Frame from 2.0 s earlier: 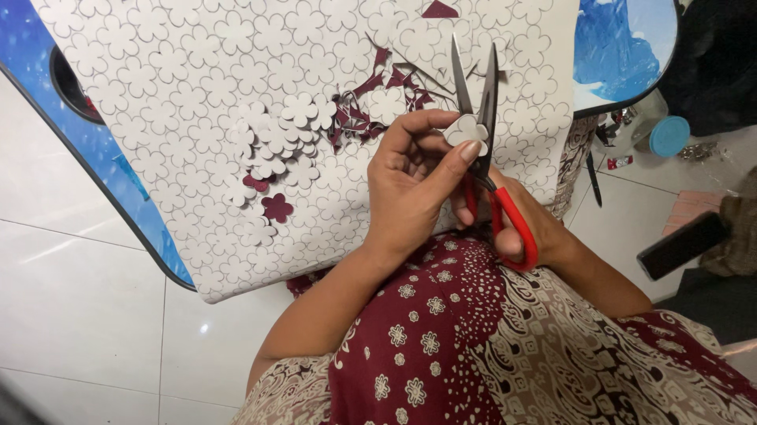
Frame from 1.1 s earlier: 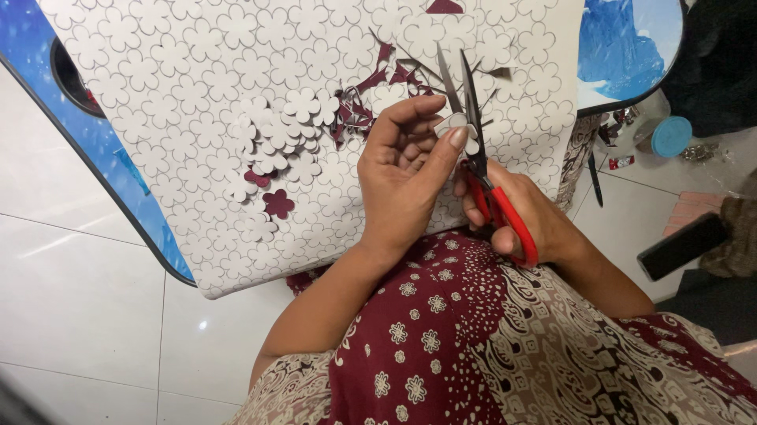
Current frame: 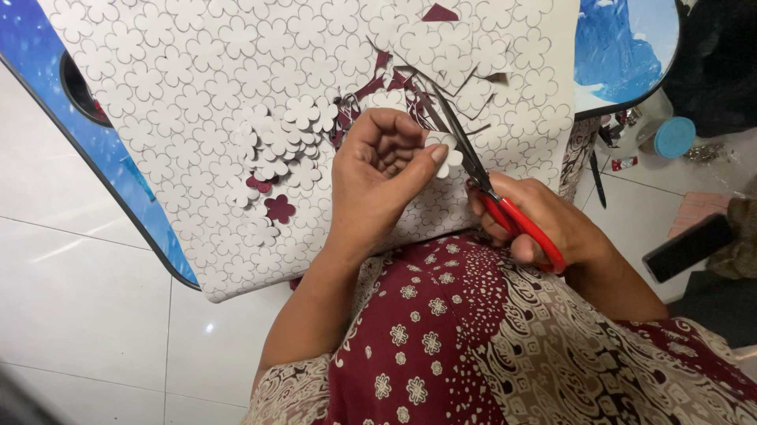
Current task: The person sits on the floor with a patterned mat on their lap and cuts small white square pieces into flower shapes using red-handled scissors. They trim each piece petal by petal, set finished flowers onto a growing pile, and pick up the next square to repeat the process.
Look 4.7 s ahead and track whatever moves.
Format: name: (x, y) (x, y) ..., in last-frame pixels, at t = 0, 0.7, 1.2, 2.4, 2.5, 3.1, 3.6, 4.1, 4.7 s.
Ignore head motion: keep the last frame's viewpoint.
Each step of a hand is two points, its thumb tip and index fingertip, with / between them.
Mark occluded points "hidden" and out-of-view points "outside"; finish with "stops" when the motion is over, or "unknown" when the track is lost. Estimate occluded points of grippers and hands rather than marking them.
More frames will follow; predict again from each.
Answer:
white flower cutout: (444, 153) (428, 147) (445, 130) (431, 136) (428, 137) (420, 134) (445, 136) (459, 141) (461, 135)
left hand: (437, 150)/(417, 129) (418, 127)/(395, 115) (448, 139)/(419, 116) (428, 141)/(400, 103) (425, 138)/(397, 102) (415, 131)/(385, 92) (444, 143)/(417, 98) (446, 139)/(445, 133) (456, 143)/(444, 121)
right hand: (529, 252)/(481, 216) (527, 249)/(495, 222) (508, 251)/(460, 191) (518, 252)/(489, 215) (518, 251)/(491, 216) (512, 255)/(497, 220) (524, 243)/(466, 201) stops

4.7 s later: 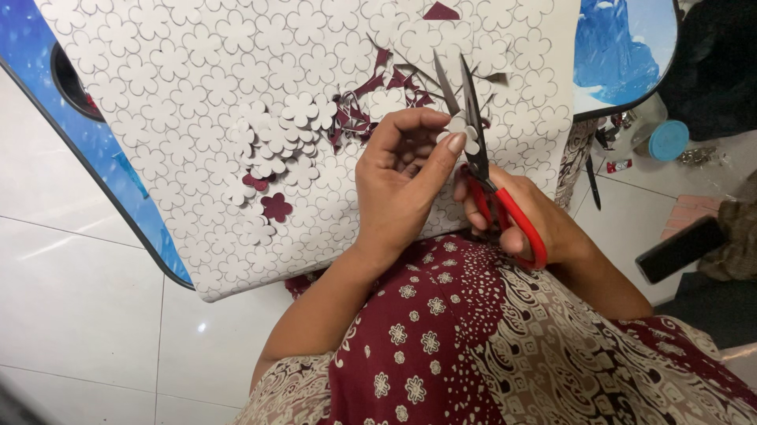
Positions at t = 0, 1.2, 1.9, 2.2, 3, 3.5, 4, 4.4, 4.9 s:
red-handled scissors: (480, 175) (480, 176) (480, 177) (478, 180) (476, 183) (505, 142) (512, 106) (535, 79) (543, 43)
white flower cutout: (459, 135) (458, 150) (447, 147) (437, 142) (422, 137) (391, 101) (365, 88) hidden hidden
left hand: (455, 143)/(442, 121) (452, 146)/(450, 125) (440, 139)/(433, 113) (428, 136)/(418, 107) (417, 126)/(398, 92) (382, 109)/(352, 68) (365, 108)/(328, 62) (250, 135)/(194, 97) (389, 115)/(379, 88)
right hand: (521, 241)/(461, 197) (525, 246)/(459, 194) (523, 246)/(477, 209) (522, 246)/(481, 214) (511, 245)/(495, 220) (539, 200)/(493, 185) (505, 167)/(503, 147) (520, 132)/(550, 112) (526, 93)/(572, 74)

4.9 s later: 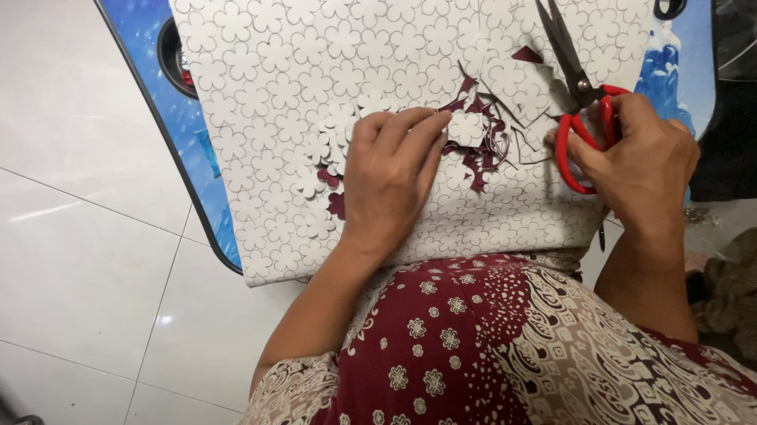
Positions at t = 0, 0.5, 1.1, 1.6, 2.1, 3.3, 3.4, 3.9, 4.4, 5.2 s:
red-handled scissors: (584, 94) (573, 102) (524, 181) (523, 177) (525, 186) (521, 187) (522, 187) (524, 192) (519, 200) (514, 189)
white square piece with flower outline: (466, 129) (456, 102) (499, 122) (512, 135) (504, 139) (500, 135) (499, 136) (504, 147) (491, 151) (500, 147)
left hand: (446, 135)/(444, 109) (445, 123)/(443, 106) (479, 133)/(472, 103) (491, 150)/(482, 121) (489, 147)/(484, 115) (492, 146)/(455, 81) (490, 145)/(459, 85) (498, 161)/(467, 87) (484, 157)/(445, 73) (488, 158)/(466, 116)
right hand: (561, 135)/(606, 126) (560, 140)/(587, 125) (553, 250)/(491, 186) (561, 251)/(497, 196) (567, 261)/(509, 218) (548, 259)/(510, 215) (552, 263)/(510, 214) (560, 271)/(506, 215) (559, 279)/(525, 230) (565, 256)/(490, 215)

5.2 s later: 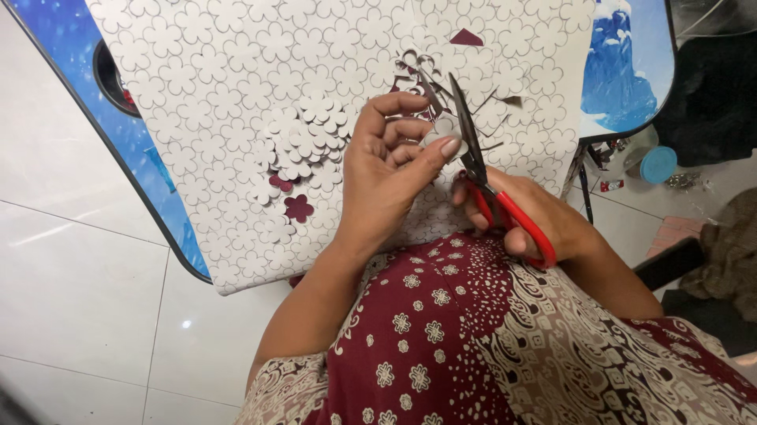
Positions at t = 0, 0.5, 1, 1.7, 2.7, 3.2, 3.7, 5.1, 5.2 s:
white square piece with flower outline: (445, 137) (457, 135) (457, 144) (453, 149) (423, 135) (436, 140) (441, 144) (438, 139) (437, 137)
left hand: (447, 147)/(422, 105) (457, 148)/(448, 148) (460, 151)/(449, 122) (458, 157)/(442, 120) (419, 129)/(399, 93) (448, 149)/(423, 103) (451, 154)/(429, 108) (449, 152)/(421, 97) (444, 151)/(417, 95)
right hand: (523, 240)/(461, 202) (519, 239)/(456, 195) (528, 250)/(451, 181) (536, 248)/(463, 202) (522, 248)/(478, 222) (506, 255)/(454, 192) (518, 250)/(459, 201) (521, 256)/(470, 207) (521, 258)/(473, 209)

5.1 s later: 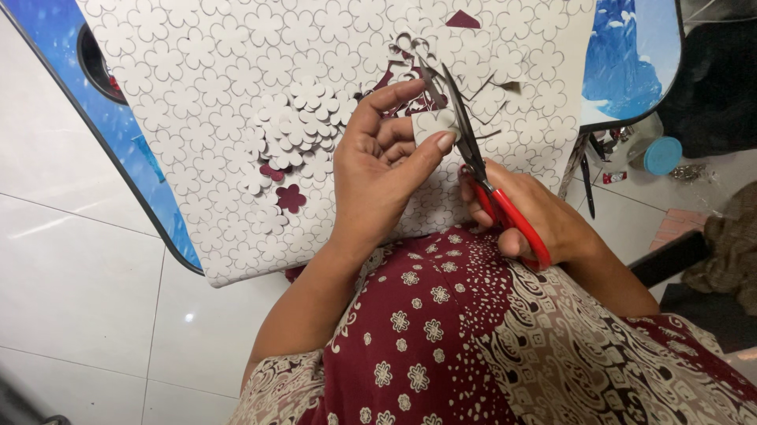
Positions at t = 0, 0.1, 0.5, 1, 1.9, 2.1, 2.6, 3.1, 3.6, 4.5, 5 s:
white square piece with flower outline: (434, 128) (433, 126) (424, 118) (417, 120) (448, 124) (450, 128) (447, 127) (452, 140) (436, 133) (415, 115) (434, 132)
left hand: (445, 141)/(417, 84) (440, 139)/(412, 82) (428, 133)/(394, 79) (414, 123)/(380, 71) (454, 136)/(440, 108) (456, 146)/(447, 129) (453, 132)/(443, 110) (459, 147)/(451, 117) (437, 141)/(429, 107) (419, 124)/(389, 76) (445, 142)/(422, 92)
right hand: (517, 247)/(468, 198) (518, 249)/(471, 200) (516, 246)/(485, 213) (516, 248)/(497, 216) (521, 231)/(446, 177) (516, 232)/(444, 179) (506, 232)/(452, 188) (526, 239)/(450, 176) (522, 238)/(467, 202) (498, 240)/(470, 206) (504, 244)/(454, 188)

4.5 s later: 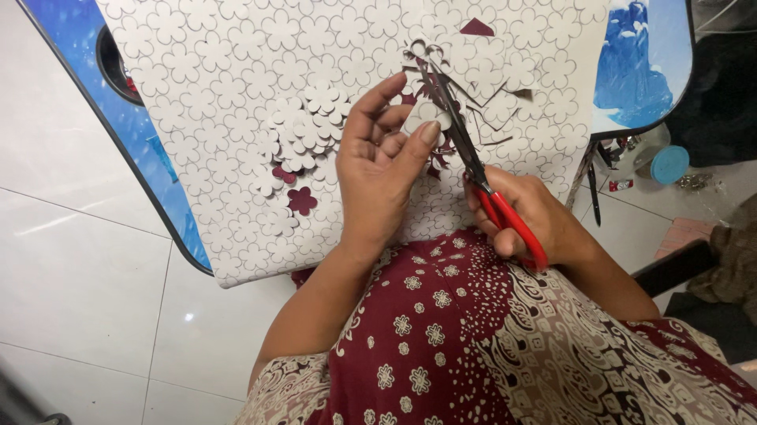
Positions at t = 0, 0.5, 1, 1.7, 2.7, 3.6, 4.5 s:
white square piece with flower outline: (426, 120) (445, 137) (442, 132) (429, 126) (454, 138) (468, 139) (466, 151)
left hand: (430, 129)/(401, 81) (455, 148)/(434, 98) (448, 145)/(415, 80) (427, 132)/(392, 74) (448, 143)/(429, 105) (467, 148)/(453, 155) (463, 156)/(455, 125)
right hand: (509, 246)/(478, 211) (515, 250)/(462, 193) (520, 256)/(474, 204) (516, 255)/(490, 216) (532, 245)/(452, 197) (515, 245)/(458, 192) (524, 246)/(453, 179)

